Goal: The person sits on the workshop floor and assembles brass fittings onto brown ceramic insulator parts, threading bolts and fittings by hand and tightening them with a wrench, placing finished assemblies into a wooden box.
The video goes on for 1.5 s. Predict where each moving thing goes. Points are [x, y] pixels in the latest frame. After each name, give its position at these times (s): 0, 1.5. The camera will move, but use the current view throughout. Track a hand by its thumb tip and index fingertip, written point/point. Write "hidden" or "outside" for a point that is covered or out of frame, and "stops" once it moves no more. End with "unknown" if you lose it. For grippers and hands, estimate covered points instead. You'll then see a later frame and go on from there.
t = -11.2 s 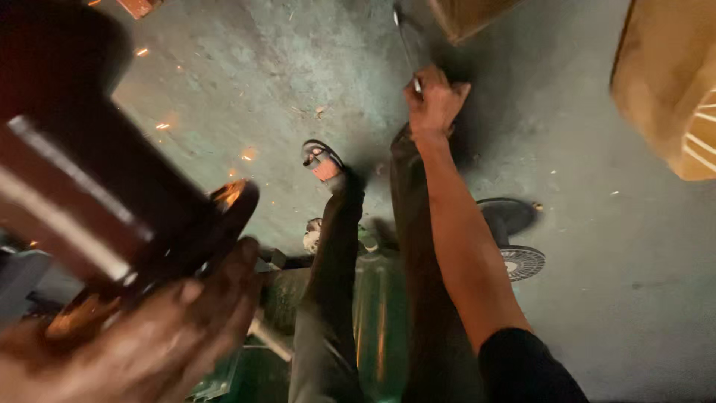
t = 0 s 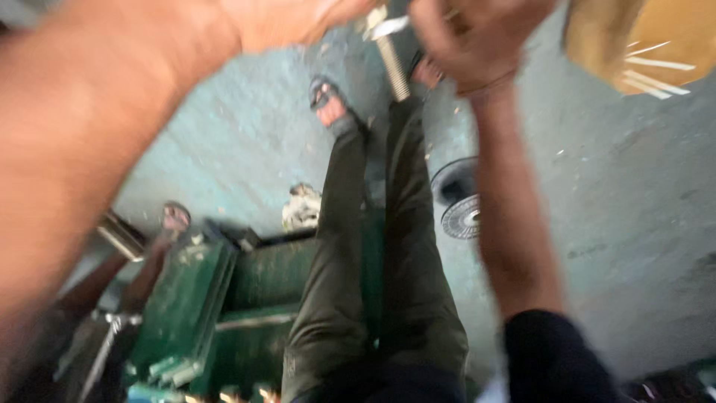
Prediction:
silver open-ended wrench: [398, 23] outside
brown ceramic insulator with brass bolt: [380, 28] outside
left hand: [232, 52]/[243, 44] [390, 178]/[373, 162]
right hand: outside/[447, 16] [589, 6]/[585, 19]

